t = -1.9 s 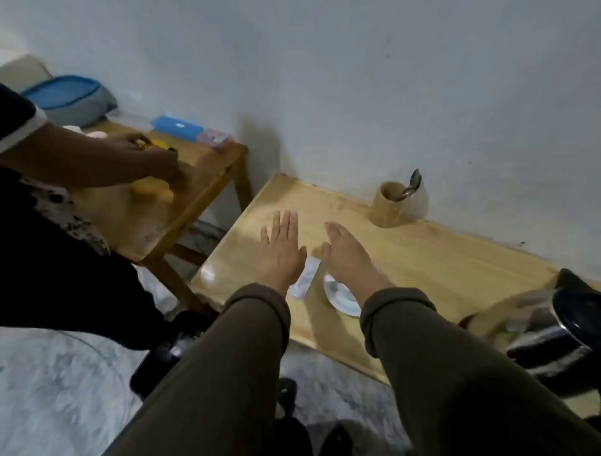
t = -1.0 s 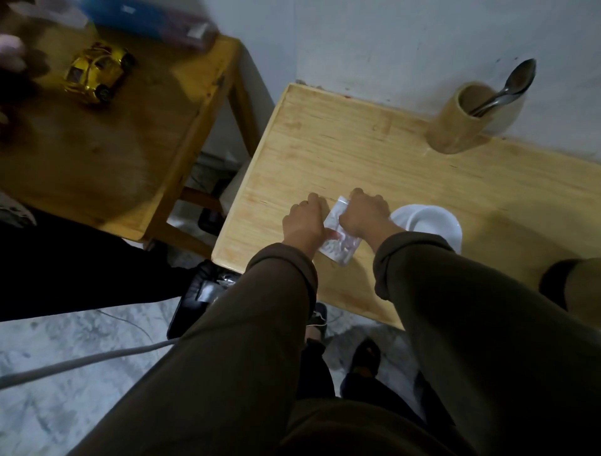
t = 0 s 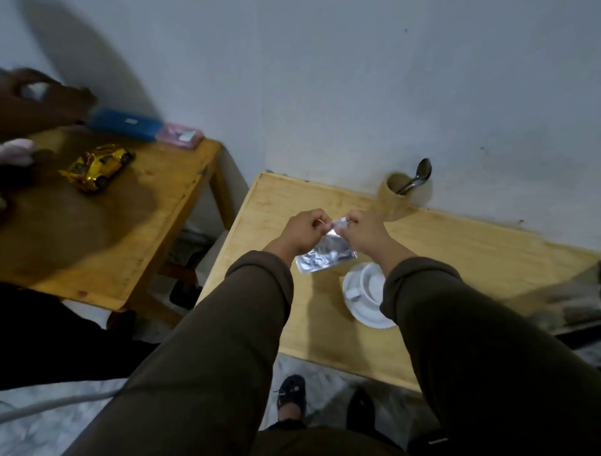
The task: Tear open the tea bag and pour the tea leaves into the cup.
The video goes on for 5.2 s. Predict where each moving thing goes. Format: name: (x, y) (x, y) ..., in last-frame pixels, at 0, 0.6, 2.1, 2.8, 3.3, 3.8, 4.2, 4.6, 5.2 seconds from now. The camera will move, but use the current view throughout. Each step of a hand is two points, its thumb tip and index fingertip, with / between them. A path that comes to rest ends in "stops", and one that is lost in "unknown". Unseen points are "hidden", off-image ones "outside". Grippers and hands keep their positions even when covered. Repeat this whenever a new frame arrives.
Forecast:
silver foil tea packet: (326, 250) (375, 227) (396, 227) (383, 261) (385, 293) (385, 289) (394, 276) stops
left hand: (329, 227)/(328, 228) (381, 186)/(382, 196) (375, 189)/(389, 191) (375, 230)/(380, 236) (375, 268)/(358, 271) (371, 269)/(371, 278) (372, 238)/(366, 263) (365, 237)/(365, 266) (362, 238)/(364, 264)
right hand: (332, 226)/(338, 230) (389, 195)/(391, 197) (419, 222)/(418, 222) (413, 267)/(413, 269) (405, 301)/(404, 305) (402, 295)/(393, 289) (402, 278)/(400, 284) (398, 278)/(404, 287) (395, 275)/(409, 287)

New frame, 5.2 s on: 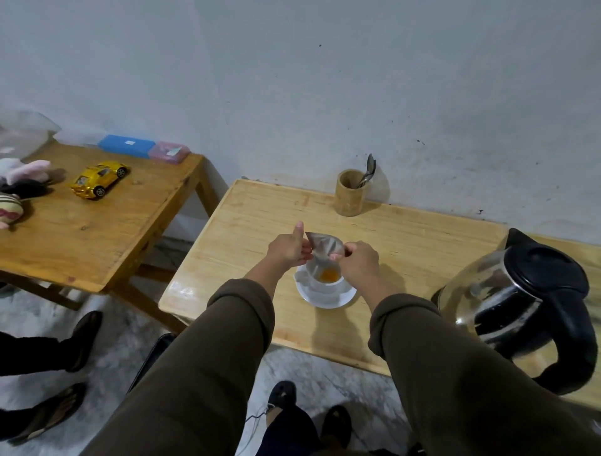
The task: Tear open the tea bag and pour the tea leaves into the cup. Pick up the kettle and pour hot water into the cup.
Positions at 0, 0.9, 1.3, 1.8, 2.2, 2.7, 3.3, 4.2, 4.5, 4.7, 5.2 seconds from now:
silver foil tea packet: (324, 248) (317, 246) (316, 249) (321, 250) (321, 250) (325, 250) (297, 242) (273, 274) stops
steel kettle with black handle: (515, 306) (515, 306) (515, 306) (515, 306) (515, 306) (515, 306) (515, 306) (515, 306) (515, 306) (515, 306) (497, 294)
left hand: (300, 221)/(310, 247) (305, 255)/(308, 256) (310, 254)/(312, 250) (309, 248)/(312, 247) (314, 249)/(315, 251) (310, 244)/(314, 254) (276, 253)/(274, 246) (258, 291)/(257, 287) (286, 303)/(281, 288) (321, 329)/(310, 314) (333, 333)/(311, 302)
right hand: (333, 254)/(341, 263) (330, 249)/(337, 253) (324, 256)/(331, 255) (330, 252)/(335, 258) (323, 256)/(341, 260) (332, 255)/(338, 261) (320, 243)/(314, 227) (257, 291)/(274, 284) (292, 285)/(295, 278) (370, 294)/(370, 281) (535, 361)/(585, 325)

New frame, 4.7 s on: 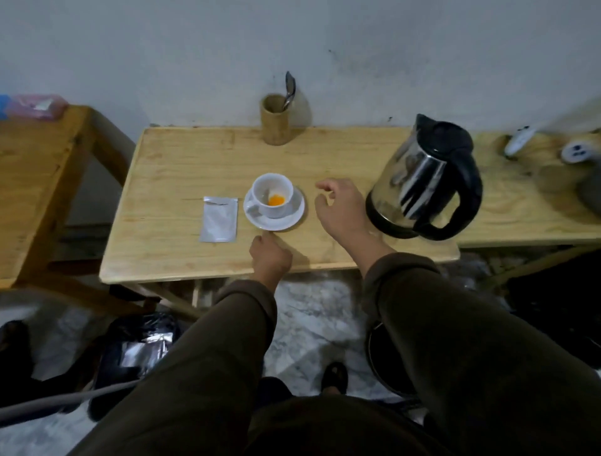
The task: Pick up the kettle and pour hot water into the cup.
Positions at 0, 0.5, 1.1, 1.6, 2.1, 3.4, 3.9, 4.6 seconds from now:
steel kettle with black handle: (424, 181) (410, 177) (398, 172) (360, 187) (351, 190) stops
left hand: (282, 248)/(268, 240) (293, 249)/(266, 229) (280, 228)/(248, 218) (243, 199)/(249, 214) (249, 196)/(259, 214) stops
right hand: (319, 196)/(316, 186) (446, 208)/(472, 170) (443, 182)/(446, 167) (384, 145)/(383, 136) (339, 132)/(338, 126) (336, 135)/(336, 126) (332, 130)/(332, 121) (338, 134)/(336, 127)

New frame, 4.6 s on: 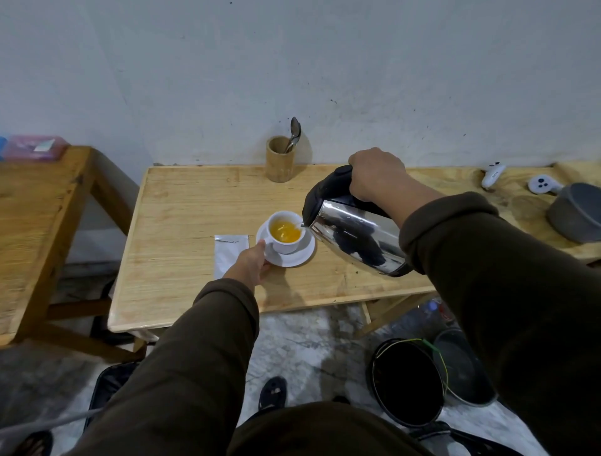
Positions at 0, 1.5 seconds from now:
steel kettle with black handle: (361, 226) (438, 215)
left hand: (266, 237)/(270, 250) (293, 265)/(265, 254)
right hand: (361, 179)/(357, 172) (465, 228)/(473, 221)

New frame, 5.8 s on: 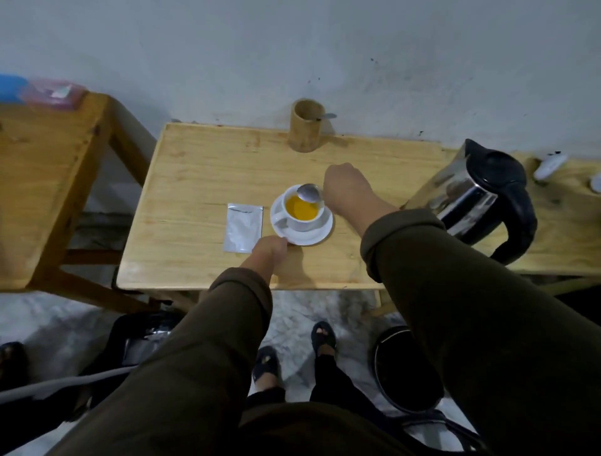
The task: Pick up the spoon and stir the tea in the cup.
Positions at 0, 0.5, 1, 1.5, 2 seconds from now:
metal spoon: (317, 196) (312, 211) (311, 203) (314, 194) (314, 196)
right hand: (329, 187)/(333, 187) (321, 198)/(323, 193) (319, 188)/(315, 193) (323, 183)/(314, 186) (318, 180)/(311, 188)

